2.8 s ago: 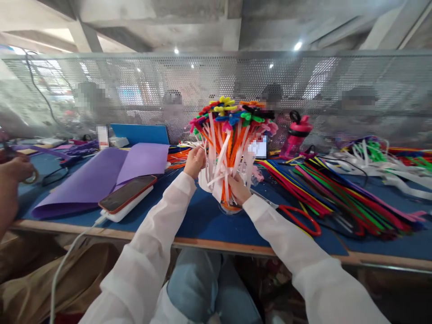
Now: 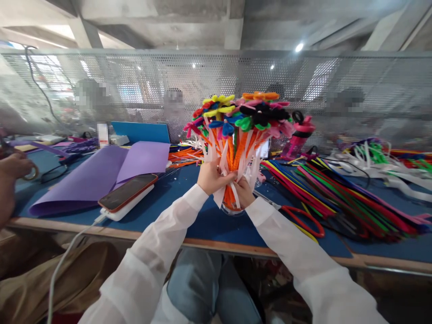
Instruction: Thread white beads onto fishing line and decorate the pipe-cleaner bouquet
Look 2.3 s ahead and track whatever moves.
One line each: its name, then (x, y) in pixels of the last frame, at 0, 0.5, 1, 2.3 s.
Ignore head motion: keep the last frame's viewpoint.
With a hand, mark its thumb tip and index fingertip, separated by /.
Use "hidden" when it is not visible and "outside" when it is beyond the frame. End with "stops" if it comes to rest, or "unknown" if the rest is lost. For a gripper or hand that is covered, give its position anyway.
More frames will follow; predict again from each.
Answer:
left hand: (234, 173)/(224, 173) (233, 172)/(220, 174) (234, 172)/(231, 166) unknown

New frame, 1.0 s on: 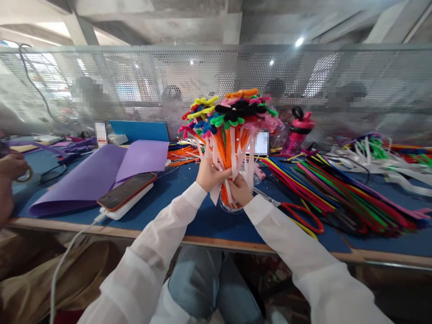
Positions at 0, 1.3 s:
right hand: (223, 178)/(223, 169) (252, 162)/(249, 171)

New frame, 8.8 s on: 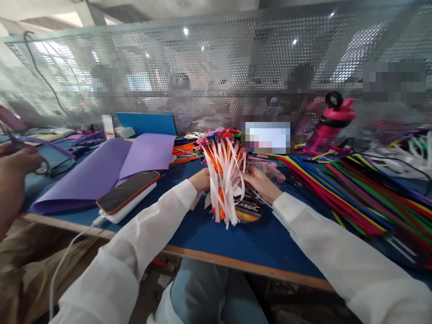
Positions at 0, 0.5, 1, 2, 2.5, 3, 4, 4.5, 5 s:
pipe-cleaner flower bouquet with ribbons: (222, 172) (226, 171) (225, 172) hidden hidden (222, 179) (216, 184) stops
left hand: (225, 171)/(227, 171) (233, 179)/(231, 178) (229, 180)/(230, 180) unknown
right hand: (236, 173)/(239, 170) (231, 168)/(233, 165) (233, 172)/(234, 170) (244, 168)/(241, 166) (228, 190)/(227, 180) (242, 181)/(238, 178) (234, 154)/(230, 149) (226, 151)/(224, 139) (221, 144)/(218, 149)

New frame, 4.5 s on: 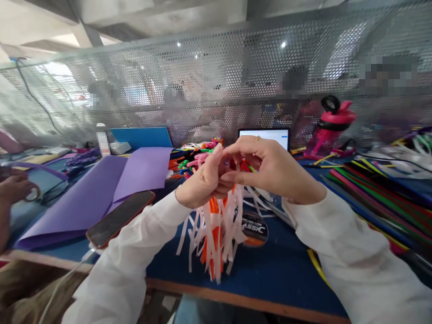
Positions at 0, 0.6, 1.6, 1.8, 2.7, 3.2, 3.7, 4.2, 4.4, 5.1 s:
pipe-cleaner flower bouquet with ribbons: (213, 209) (213, 209) (222, 200) (220, 200) (213, 204) (213, 200) stops
left hand: (228, 138)/(236, 172) (250, 184)/(233, 179) (230, 160)/(227, 172) (227, 176)/(227, 184) (227, 180)/(232, 184) (192, 145)/(194, 152) (197, 152)/(200, 158) (202, 165)/(203, 171) (201, 169)/(202, 178) (201, 165)/(196, 176)
right hand: (220, 178)/(218, 163) (214, 172)/(211, 176) (243, 127)/(227, 148) (203, 123)/(200, 150) (230, 166)/(224, 152) (231, 168)/(229, 152) (219, 163)/(214, 153) (221, 143)/(215, 149) (226, 136)/(216, 145) (212, 158)/(208, 154)

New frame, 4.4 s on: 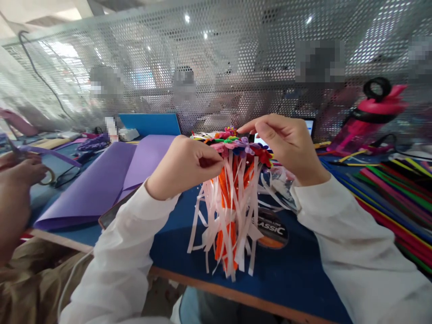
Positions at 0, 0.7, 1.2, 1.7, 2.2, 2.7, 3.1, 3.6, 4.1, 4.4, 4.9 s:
left hand: (221, 162)/(220, 172) (219, 158)/(214, 169) (221, 158)/(217, 169) (224, 156)/(220, 168) (225, 154)/(219, 166) (228, 154)/(220, 164) (228, 156)/(221, 165) (227, 156)/(220, 165) (227, 159)/(218, 172) stops
right hand: (256, 123)/(240, 134) (233, 150)/(229, 144) (238, 143)/(230, 146) (239, 142)/(230, 146) (238, 141)/(231, 145) stops

